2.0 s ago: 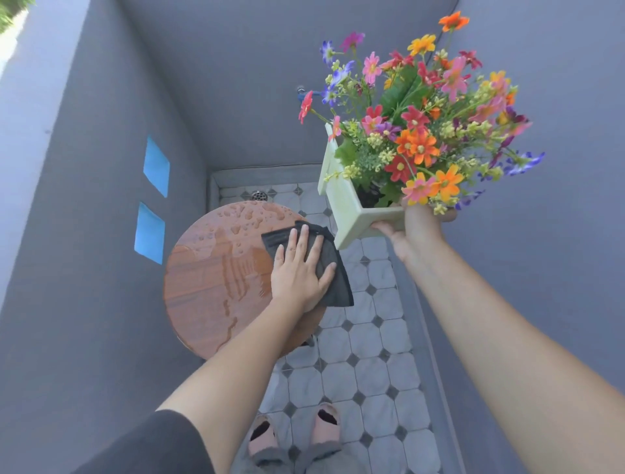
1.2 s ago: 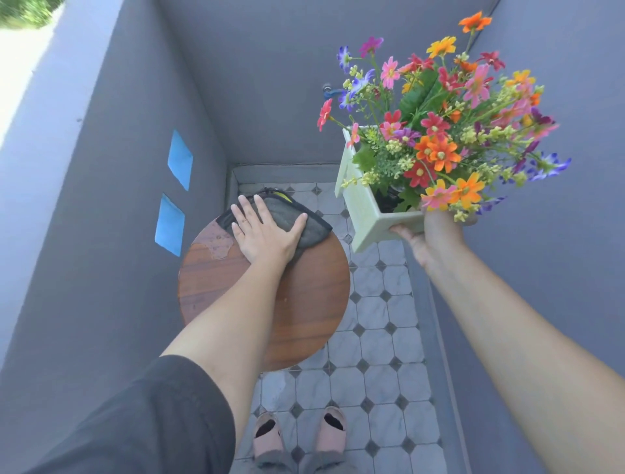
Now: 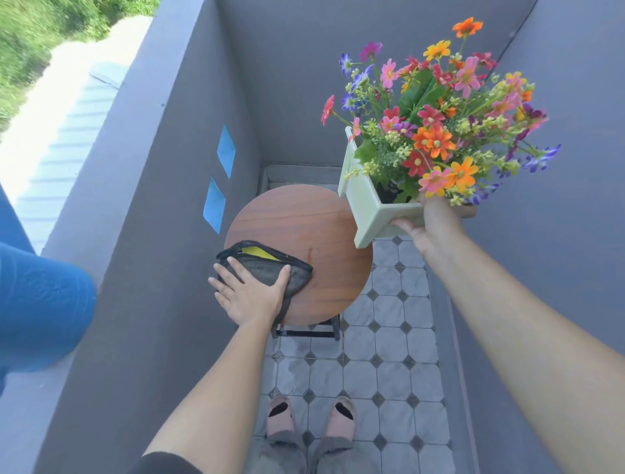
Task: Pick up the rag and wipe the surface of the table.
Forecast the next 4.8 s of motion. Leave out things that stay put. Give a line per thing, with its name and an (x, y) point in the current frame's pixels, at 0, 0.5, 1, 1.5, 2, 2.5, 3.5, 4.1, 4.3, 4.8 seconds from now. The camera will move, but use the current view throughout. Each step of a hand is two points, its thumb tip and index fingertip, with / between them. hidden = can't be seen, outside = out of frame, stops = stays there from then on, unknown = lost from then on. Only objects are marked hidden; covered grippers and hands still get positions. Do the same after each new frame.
dark gray and yellow rag: (266, 270) (272, 290) (280, 336) (301, 244) (322, 267) (325, 297) (301, 228) (256, 235) (305, 235) (260, 247)
white planter with colorful flowers: (420, 161) (424, 156) (433, 164) (442, 165) (451, 171) (460, 177) (482, 165) (490, 179) (487, 175) (483, 160)
left hand: (286, 266)/(227, 262) (296, 288)/(236, 291) (287, 337)/(269, 339) (290, 306)/(299, 253) (319, 266)/(312, 249) (320, 328)/(348, 313) (320, 232)/(313, 212) (263, 239)/(262, 224) (322, 242)/(324, 224) (269, 250)/(271, 233)
right hand: (413, 198)/(416, 197) (416, 195)/(422, 195) (423, 203)/(431, 207) (427, 203)/(429, 201) (441, 207)/(443, 209) (451, 212)/(453, 215) (470, 206)/(480, 209) (472, 216)/(476, 218) (471, 215)/(477, 218) (463, 199)/(465, 199)

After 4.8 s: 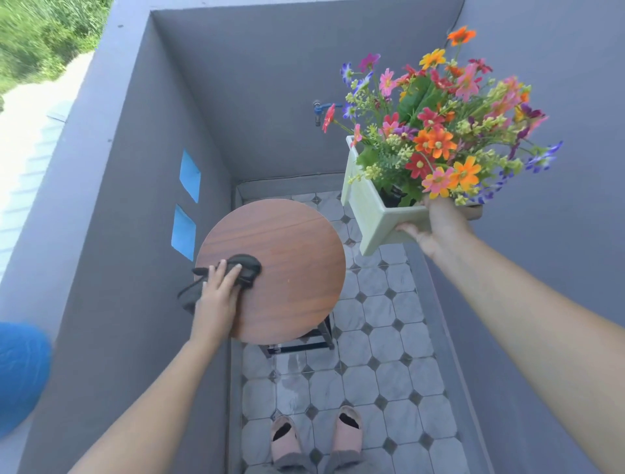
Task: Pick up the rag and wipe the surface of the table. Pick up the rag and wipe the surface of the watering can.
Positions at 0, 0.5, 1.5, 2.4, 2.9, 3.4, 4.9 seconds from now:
dark gray and yellow rag: (227, 276) (329, 247) (185, 266) (219, 273) (209, 280) (128, 351) outside
white planter with colorful flowers: (425, 162) (418, 137) (286, 195) (276, 224) (272, 221) (269, 231) (269, 231)
left hand: (236, 278)/(236, 260) (345, 261)/(353, 247) (169, 247)/(170, 244) (219, 248)/(218, 239) (210, 252)/(209, 240) (135, 330)/(114, 303) outside
right hand: (417, 200)/(418, 201) (423, 177)/(424, 172) (307, 234)/(328, 218) (305, 264)/(295, 259) (304, 249)/(320, 229) (224, 358)/(229, 346) outside

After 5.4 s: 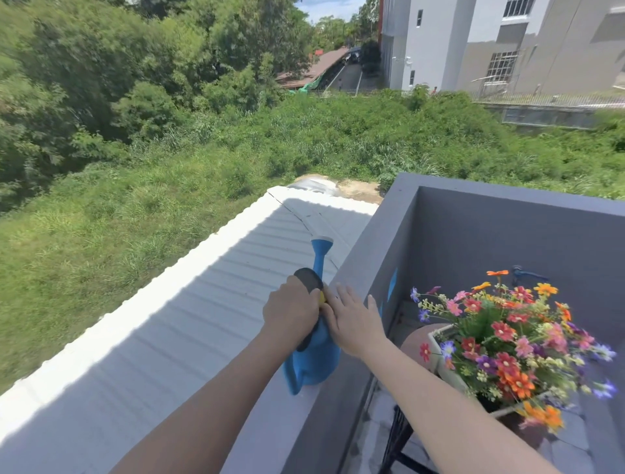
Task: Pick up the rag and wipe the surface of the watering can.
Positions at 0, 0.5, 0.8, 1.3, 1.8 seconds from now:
dark gray and yellow rag: (310, 298) (311, 283) (384, 225) outside outside
blue watering can: (312, 352) (318, 329) (401, 277) outside outside
left hand: (315, 284)/(293, 287) (321, 272)/(304, 277) (407, 205)/(382, 210) outside outside
right hand: (326, 302)/(324, 282) (335, 286)/(336, 263) (427, 225)/(433, 197) outside outside

